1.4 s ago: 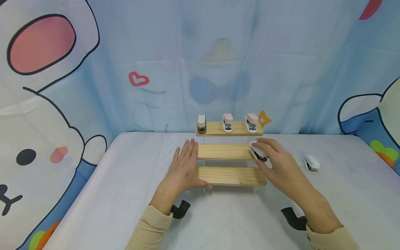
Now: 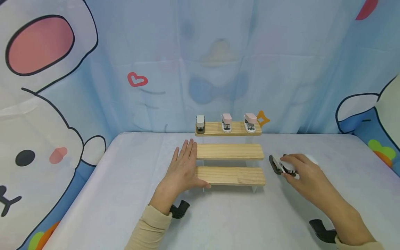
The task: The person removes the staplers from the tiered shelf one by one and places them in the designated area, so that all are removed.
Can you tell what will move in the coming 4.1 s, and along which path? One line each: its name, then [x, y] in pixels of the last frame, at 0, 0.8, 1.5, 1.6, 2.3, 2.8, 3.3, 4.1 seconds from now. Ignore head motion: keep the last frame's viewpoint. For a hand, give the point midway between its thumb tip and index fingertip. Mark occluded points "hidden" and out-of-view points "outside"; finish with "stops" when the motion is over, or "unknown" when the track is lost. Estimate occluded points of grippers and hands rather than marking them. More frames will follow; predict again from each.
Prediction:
white mini stapler: [288, 169] [287, 179] [286, 184] stops
right hand: [290, 166] [288, 177] [288, 184] [288, 184] [288, 161] [280, 141] [267, 127] [252, 124]

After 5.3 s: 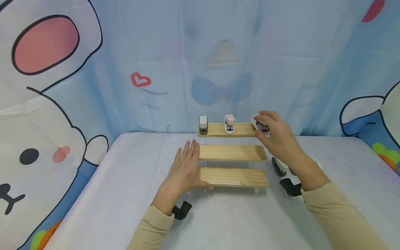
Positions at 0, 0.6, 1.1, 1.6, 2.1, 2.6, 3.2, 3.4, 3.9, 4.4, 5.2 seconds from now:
pink mini stapler: [261, 124] [269, 130] [279, 139] [292, 148] [300, 158] [307, 166] [309, 173] [309, 176] [309, 180] [307, 183] [305, 185]
right hand: [264, 125] [273, 130] [281, 139] [292, 148] [300, 155] [307, 162] [307, 170] [306, 173] [307, 179] stops

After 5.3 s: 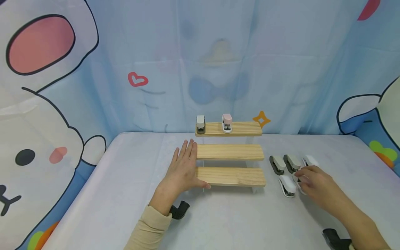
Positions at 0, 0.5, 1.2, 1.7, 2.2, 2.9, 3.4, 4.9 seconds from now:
right hand: [305, 180] [303, 171] [297, 156] [287, 147] [273, 139] [251, 131] [240, 125] [236, 122]

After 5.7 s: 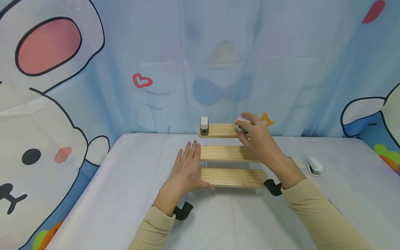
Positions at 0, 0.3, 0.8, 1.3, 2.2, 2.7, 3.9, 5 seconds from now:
pink mini stapler: [242, 125] [246, 126] [257, 129] [267, 135] [293, 148] [309, 156] [331, 175] [329, 187]
right hand: [247, 127] [252, 127] [262, 129] [272, 135] [294, 148] [309, 153] [329, 171] [328, 184]

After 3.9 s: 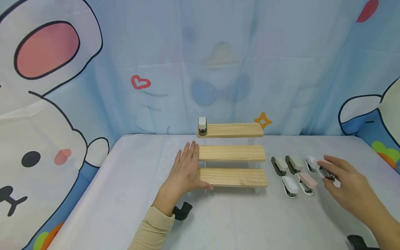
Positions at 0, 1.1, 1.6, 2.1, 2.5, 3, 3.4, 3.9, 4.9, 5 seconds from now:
pink mini stapler: [328, 173] [326, 185] [323, 186] [323, 185] [323, 185] stops
right hand: [327, 169] [326, 182] [328, 179] [328, 178] [327, 178] [323, 170] [314, 160] [298, 151] [261, 138] [258, 138]

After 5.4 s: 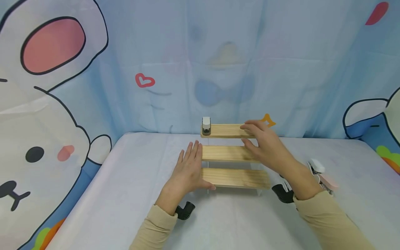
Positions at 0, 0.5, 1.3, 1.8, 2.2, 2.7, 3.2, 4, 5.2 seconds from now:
gray-green mini stapler: [206, 126] [206, 126] [206, 125] [208, 127] [210, 127] [214, 128] [223, 128] [239, 130] [266, 148]
right hand: [251, 135] [236, 129] [217, 125] [214, 127] [218, 127] [220, 127] [229, 126] [245, 128] [271, 146]

